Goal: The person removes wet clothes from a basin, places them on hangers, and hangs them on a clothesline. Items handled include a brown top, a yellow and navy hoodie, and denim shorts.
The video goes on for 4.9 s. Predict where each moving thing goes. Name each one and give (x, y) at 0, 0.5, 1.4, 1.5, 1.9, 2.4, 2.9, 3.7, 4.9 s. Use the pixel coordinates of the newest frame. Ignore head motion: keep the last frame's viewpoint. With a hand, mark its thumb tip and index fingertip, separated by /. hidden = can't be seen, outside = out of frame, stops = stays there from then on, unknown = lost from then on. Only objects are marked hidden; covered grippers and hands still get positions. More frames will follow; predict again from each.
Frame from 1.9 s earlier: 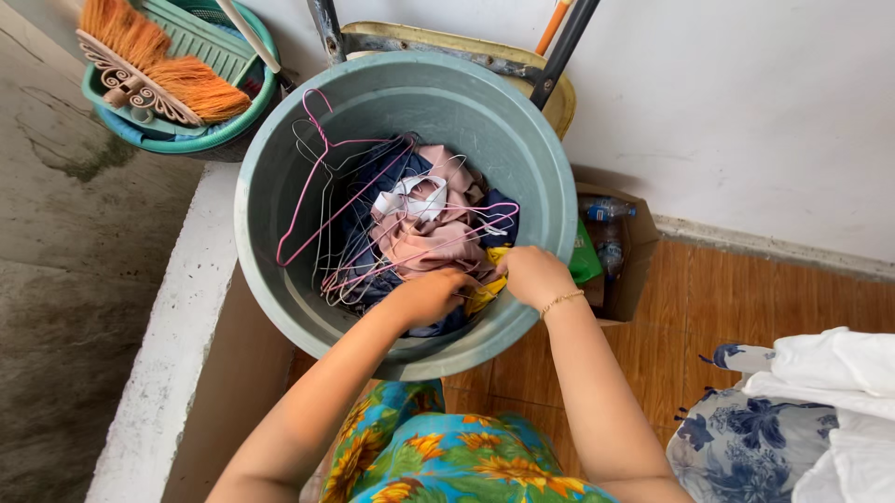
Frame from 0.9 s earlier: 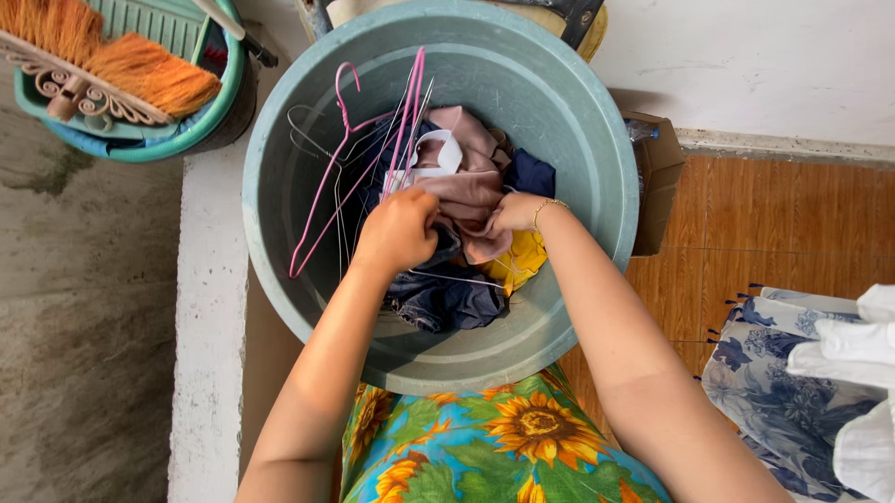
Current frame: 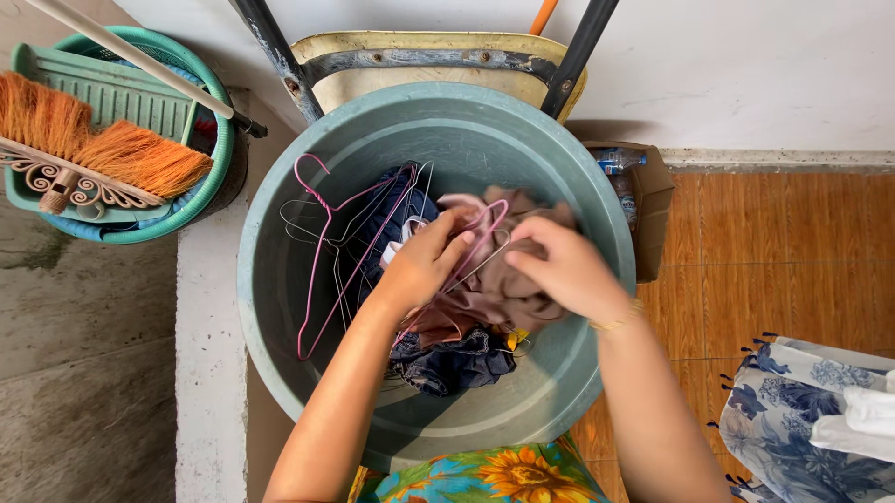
brown cloth garment: (510, 258) (497, 209) (490, 311) (483, 321) (489, 321) (482, 309) (491, 324) (612, 305) (552, 364)
pink wire hanger: (454, 263) (443, 311) (403, 481) outside stops
left hand: (468, 237)/(467, 216) (513, 282)/(531, 251) (465, 299)/(465, 262) (467, 309)/(458, 272) (438, 274)/(448, 261) (426, 276)/(407, 261) (449, 272)/(447, 266) (396, 268)/(403, 249) (561, 286)/(596, 253)
right hand: (507, 257)/(510, 244) (604, 323)/(610, 311) (478, 326)/(498, 276) (496, 283)/(503, 268) (513, 300)/(544, 254) (532, 251)/(506, 264) (531, 265)/(542, 291) outside (740, 330)/(712, 314)

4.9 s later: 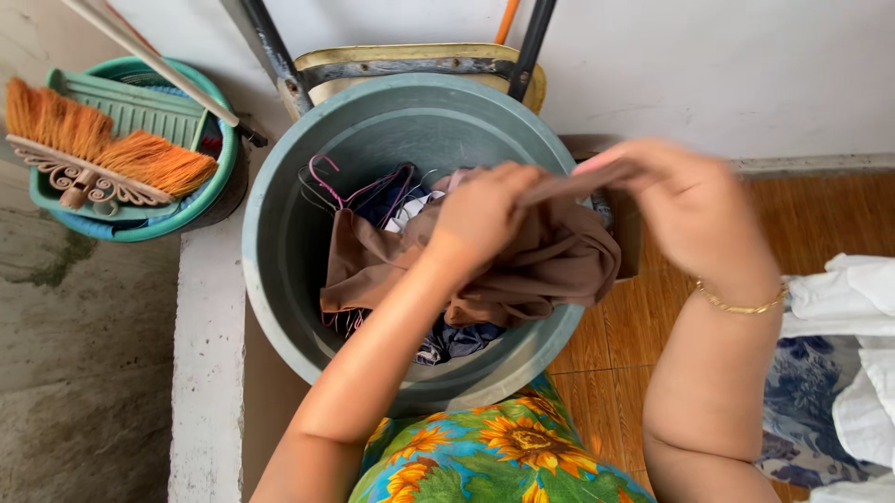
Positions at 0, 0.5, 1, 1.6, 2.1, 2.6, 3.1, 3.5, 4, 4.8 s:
brown cloth garment: (510, 258) (566, 223) (624, 271) (608, 252) (467, 264) (485, 267) (529, 286) (495, 260) (466, 257) (472, 251)
silver wire hanger: hidden hidden hidden hidden hidden hidden hidden hidden (418, 161) (354, 182)
pink wire hanger: (352, 210) (352, 210) (352, 210) (352, 210) (352, 210) (352, 210) (352, 210) (352, 210) (397, 148) (401, 159)
pink wire hanger: (359, 289) (359, 289) (359, 289) (359, 289) (359, 289) (359, 289) (359, 289) (445, 147) hidden hidden
left hand: (519, 206)/(543, 169) (330, 130)/(340, 107) (367, 129)/(389, 93) (449, 273)/(447, 250) (473, 272)/(477, 259) (362, 213)/(343, 186) (413, 224)/(400, 226) (421, 233)/(406, 225) (400, 195)/(410, 192) (336, 203)/(349, 194)

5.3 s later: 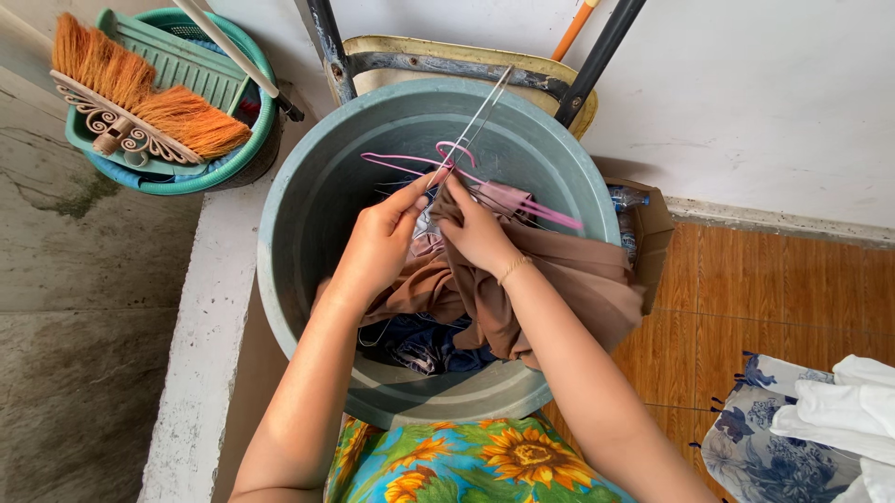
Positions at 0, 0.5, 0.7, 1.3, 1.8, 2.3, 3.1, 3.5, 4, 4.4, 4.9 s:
brown cloth garment: (503, 291) (504, 298) (492, 295) (490, 295) (487, 306) (492, 305) (548, 308) (544, 355) (705, 408) (801, 406) (802, 490)
silver wire hanger: (450, 161) (505, 173) (522, 179) (522, 187) (540, 206) (619, 257) (709, 287) (750, 372) (618, 331) (569, 429) outside
pink wire hanger: (464, 184) (488, 165) (492, 166) (468, 173) (465, 162) (452, 170) (464, 209) stops
left hand: (426, 203)/(442, 172) (427, 284)/(424, 243) (421, 257)/(421, 226) (440, 203)/(458, 175) (442, 213)/(455, 205) (479, 191)/(477, 141) (517, 272)/(517, 233) (654, 264)/(661, 274) (598, 245)/(597, 263) (615, 388)/(611, 299) (835, 482)/(839, 471)
right hand: (440, 220)/(446, 176) (487, 169)/(484, 196) (493, 169)/(502, 199) (498, 200)/(509, 226) (499, 227)/(515, 253) (516, 239)/(543, 270) (641, 233)/(628, 272) (663, 323)/(648, 333) (878, 419)/(851, 401) unknown

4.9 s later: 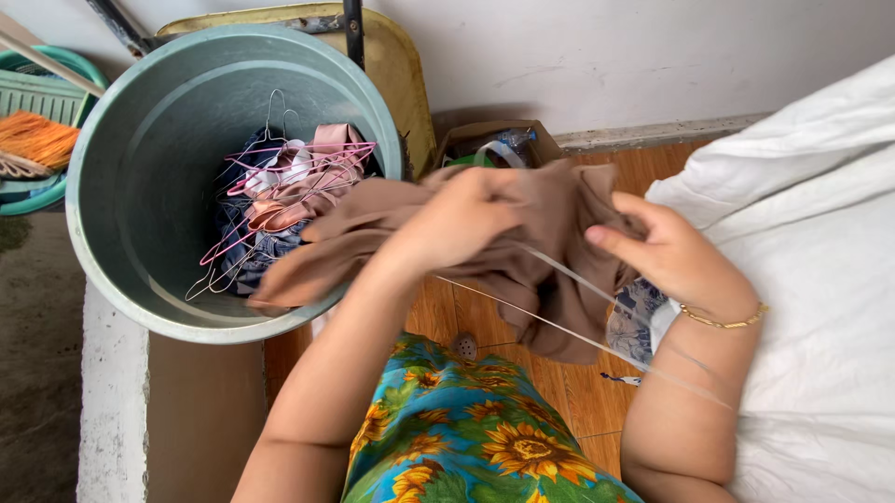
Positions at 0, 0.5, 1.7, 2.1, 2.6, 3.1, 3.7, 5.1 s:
brown cloth garment: (510, 245) (644, 293) (519, 215) (493, 238) (509, 257) (496, 157) (478, 294) (442, 238)
silver wire hanger: (559, 307) (476, 240) (552, 237) (558, 229) (547, 241) (517, 266) (520, 284) (537, 144)
left hand: (516, 219)/(528, 214) (488, 188)/(488, 192) (491, 270)/(490, 231) (495, 226)/(469, 230) (519, 229)/(496, 236) (537, 103)/(515, 58) (502, 206)/(498, 177) (413, 140)/(375, 166)
right hand: (597, 241)/(589, 211) (689, 288)/(698, 276) (658, 175)/(611, 171) (573, 223)/(613, 194) (510, 280)/(521, 236) (505, 307)/(498, 296) (526, 281)/(523, 278) (508, 201)/(517, 215)

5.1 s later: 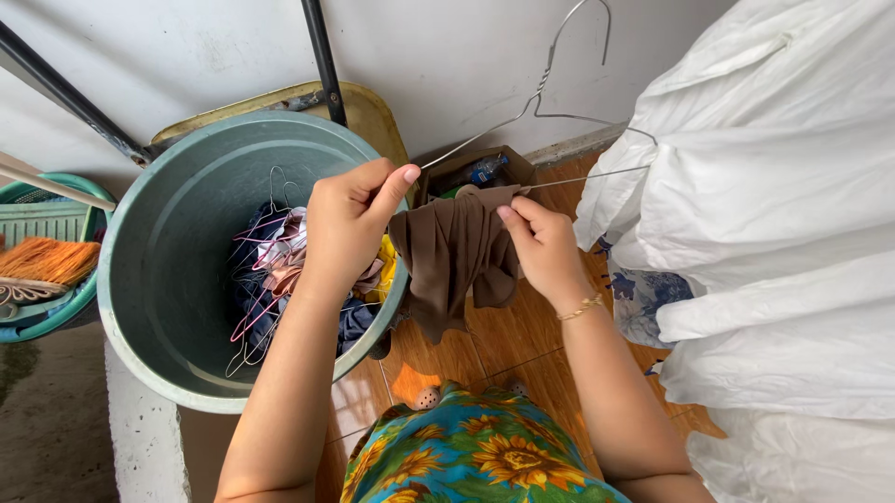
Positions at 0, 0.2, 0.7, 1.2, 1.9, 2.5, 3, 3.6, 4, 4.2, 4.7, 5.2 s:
brown cloth garment: (454, 254) (507, 250) (509, 219) (505, 184) (507, 221) (544, 258) (519, 217) (444, 182) (416, 178) (444, 199) (511, 200) (552, 227)
silver wire hanger: (524, 147) (499, 157) (505, 99) (525, 81) (509, 113) (596, 167) (513, 151) (432, 116) (468, 98) (494, 84) (517, 76) (573, 95)
left hand: (413, 168)/(383, 199) (389, 173)/(356, 204) (360, 119)/(335, 157) (392, 109)/(365, 153) (385, 143)/(352, 182) (518, 110)/(483, 119) (530, 83)/(562, 106) (405, 38)/(402, 89) (384, 50)/(379, 86) (484, 47)/(495, 83) (470, 63)/(477, 77) (506, 46)/(510, 30)
right hand: (506, 209)/(517, 220) (656, 160)/(646, 156) (632, 179)/(645, 187) (603, 107)/(635, 100) (609, 120)/(625, 95) (695, 265)/(657, 246) (530, 247)/(544, 207) (475, 294)/(483, 287) (526, 334)/(526, 325) (561, 195)/(567, 164) (674, 104)/(711, 69) (735, 111)/(701, 113)

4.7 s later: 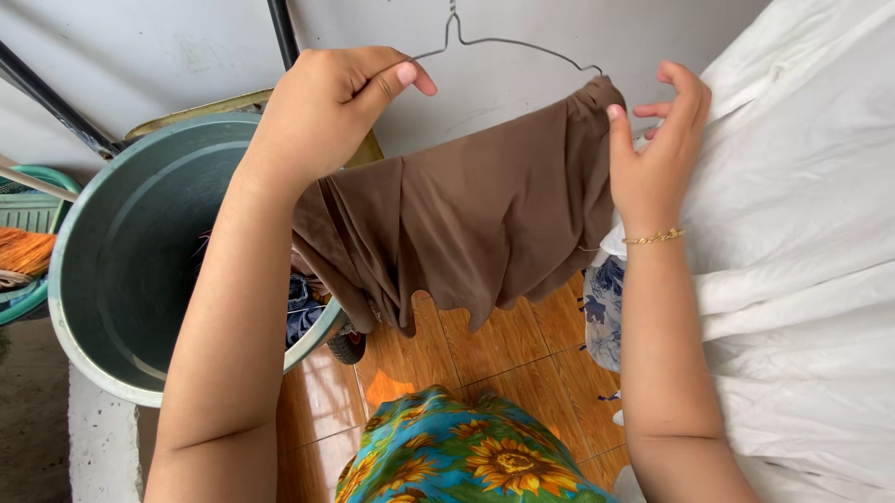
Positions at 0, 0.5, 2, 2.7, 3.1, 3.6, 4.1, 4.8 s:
brown cloth garment: (468, 210) (485, 222) (642, 189) outside (856, 18) (664, 218) stops
silver wire hanger: (459, 87) (504, 105) hidden hidden hidden hidden hidden hidden
left hand: (410, 72)/(422, 86) (435, 55)/(439, 41) unknown
right hand: (624, 121)/(657, 89) (659, 125)/(630, 126) unknown

